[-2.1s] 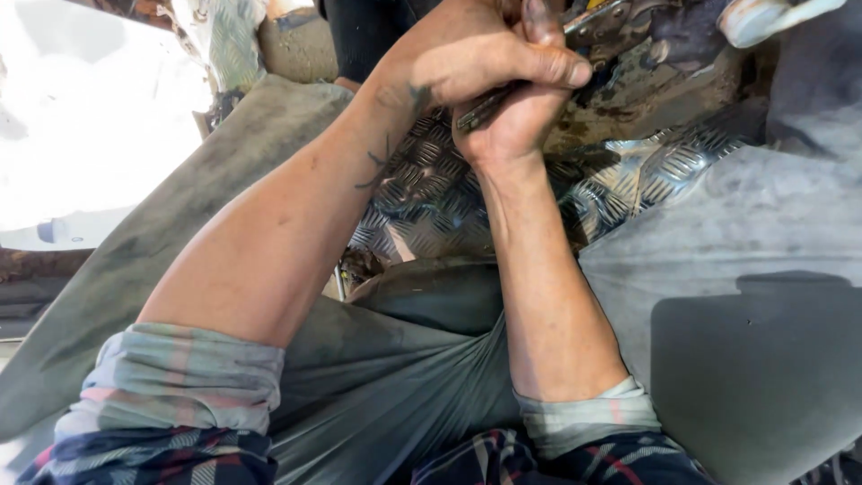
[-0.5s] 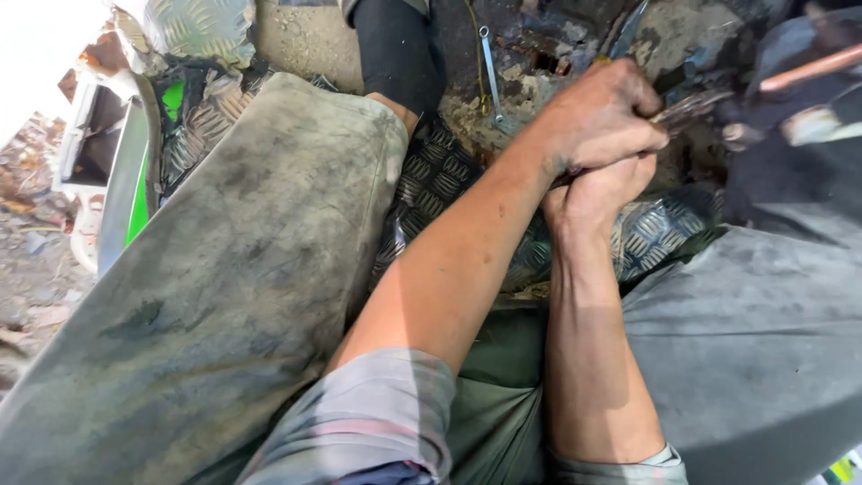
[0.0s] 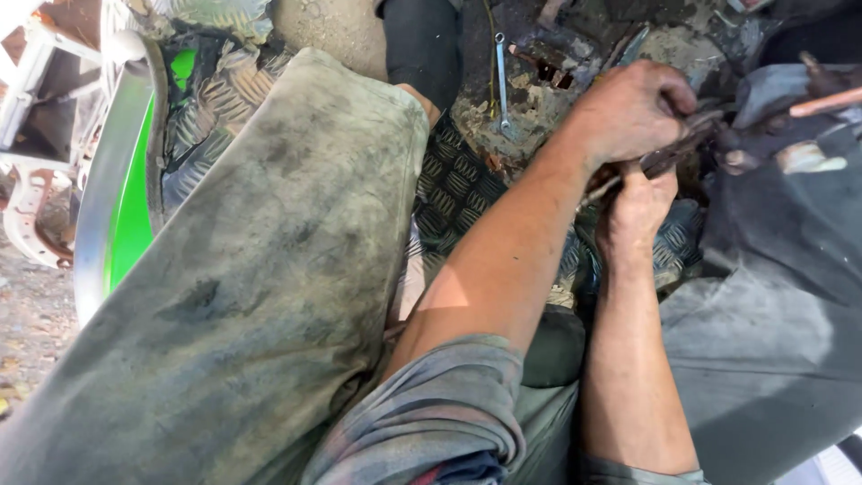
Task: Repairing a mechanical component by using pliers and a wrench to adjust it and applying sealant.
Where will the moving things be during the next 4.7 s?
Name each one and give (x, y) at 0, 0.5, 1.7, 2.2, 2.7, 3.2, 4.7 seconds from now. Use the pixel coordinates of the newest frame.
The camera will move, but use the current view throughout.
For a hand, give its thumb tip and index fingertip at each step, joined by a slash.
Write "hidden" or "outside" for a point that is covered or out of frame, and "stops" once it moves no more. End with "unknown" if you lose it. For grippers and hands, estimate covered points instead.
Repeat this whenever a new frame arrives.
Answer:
rusty locking pliers: (663, 151) (671, 141) (662, 156) (658, 161) (653, 164) (652, 164) outside
left hand: (679, 132)/(692, 113) (687, 128)/(705, 114) (699, 146)/(699, 126) (698, 143)/(722, 120) (697, 138)/(715, 126) (698, 133)/(712, 130) unknown
right hand: (628, 157)/(630, 146) (611, 168)/(624, 140) (679, 141)/(657, 136) (667, 153)/(657, 153) (666, 157)/(657, 167) (638, 156)/(624, 143) outside

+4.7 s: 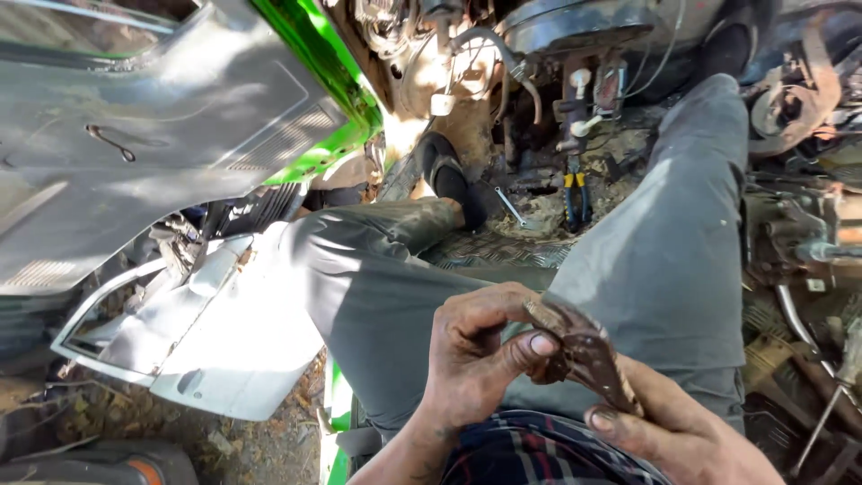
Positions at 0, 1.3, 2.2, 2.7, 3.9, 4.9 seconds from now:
rusty locking pliers: (586, 353) (574, 319) (551, 331) (560, 317) (549, 313) (550, 330)
left hand: (557, 346)/(555, 335) (566, 351)/(572, 322) (543, 336)/(547, 339) (549, 350)/(556, 300) (520, 359)/(539, 308) (537, 401)/(546, 303)
right hand: (604, 423)/(575, 361) (593, 337)/(620, 297) (543, 394)/(556, 345) (550, 368)/(568, 331) (545, 350)/(551, 318) (525, 386)/(558, 302)

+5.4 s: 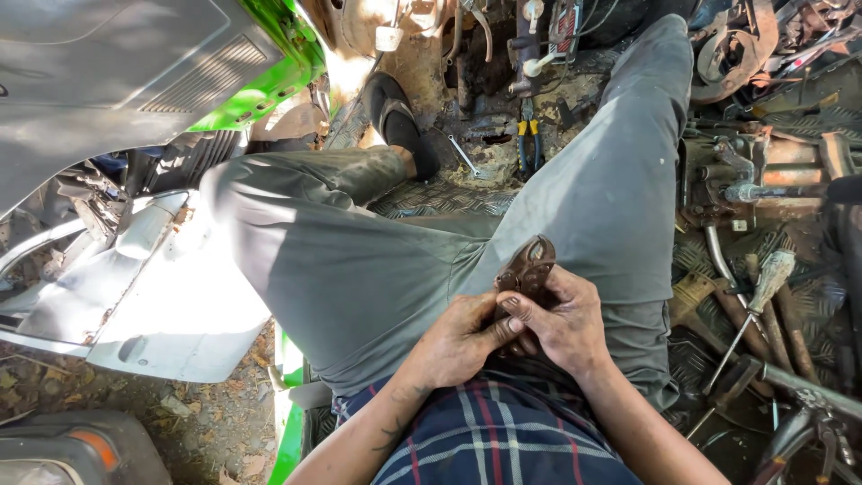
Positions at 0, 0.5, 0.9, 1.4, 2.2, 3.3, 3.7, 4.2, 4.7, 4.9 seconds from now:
rusty locking pliers: (523, 283) (523, 278) (528, 265) (544, 260) (564, 242) (484, 265) (499, 264) (530, 267) (538, 269) (538, 271)
left hand: (530, 321)/(525, 330) (521, 312)/(526, 319) (539, 305)/(530, 306) (504, 298)/(522, 287) (497, 303)/(513, 287) (441, 241)/(447, 220) (470, 243)/(471, 225) (510, 226)/(519, 213) (520, 232)/(520, 210) (522, 238)/(521, 209)
right hand: (503, 289)/(509, 285) (517, 280)/(515, 291) (522, 266)/(522, 273) (568, 248)/(539, 265) (574, 269)/(565, 218) (521, 285)/(507, 256) (517, 312)/(498, 281) (531, 295)/(502, 291) (550, 301)/(507, 300) (554, 302)/(511, 313)

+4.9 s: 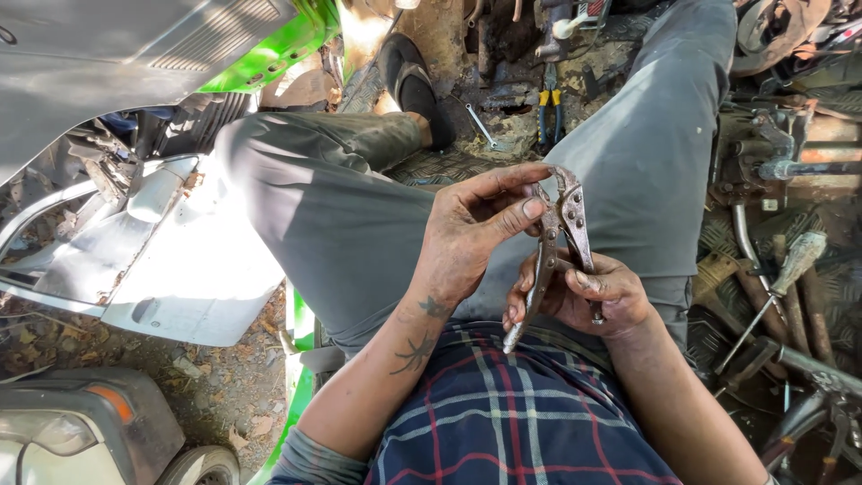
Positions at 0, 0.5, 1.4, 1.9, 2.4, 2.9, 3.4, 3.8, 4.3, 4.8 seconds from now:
rusty locking pliers: (558, 242) (601, 267) (568, 228) (549, 223) (517, 205) (509, 219) (523, 218) (539, 216) (561, 232) (556, 231)
left hand: (542, 205)/(543, 173) (588, 273)/(604, 171) (560, 255)/(565, 170) (542, 217)/(536, 186) (495, 192)/(496, 165) (489, 194)/(496, 171) (498, 199)/(502, 174) (523, 214)/(520, 185) (561, 261)/(553, 226) (550, 260)/(548, 228)
right hand: (573, 277)/(526, 286) (618, 308)/(583, 337) (574, 277)/(544, 289) (533, 291)/(527, 273) (561, 282)/(552, 253) (548, 285)/(544, 257) (584, 264)/(549, 243) (575, 263)/(552, 243) (561, 268)/(550, 248) (544, 271)/(542, 252)

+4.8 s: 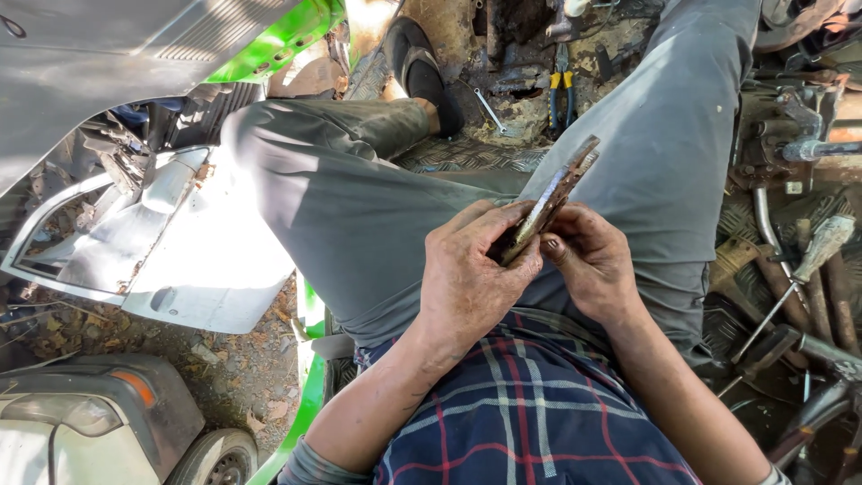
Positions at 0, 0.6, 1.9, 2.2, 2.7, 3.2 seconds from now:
rusty locking pliers: (550, 202) (542, 196) (443, 224) (424, 219) (440, 226) (449, 220)
red-handled pliers: (819, 431) (819, 431) (819, 431) (819, 431) (778, 450) (754, 479)
left hand: (541, 233)/(537, 200) (532, 235)/(527, 205) (425, 194)/(449, 194) (411, 185)/(437, 198) (425, 194)/(446, 193) (432, 194)/(453, 195)
right hand: (542, 245)/(539, 224) (543, 247)/(539, 227) (666, 288)/(679, 276) outside (783, 399)/(816, 442) (747, 427)/(762, 431)

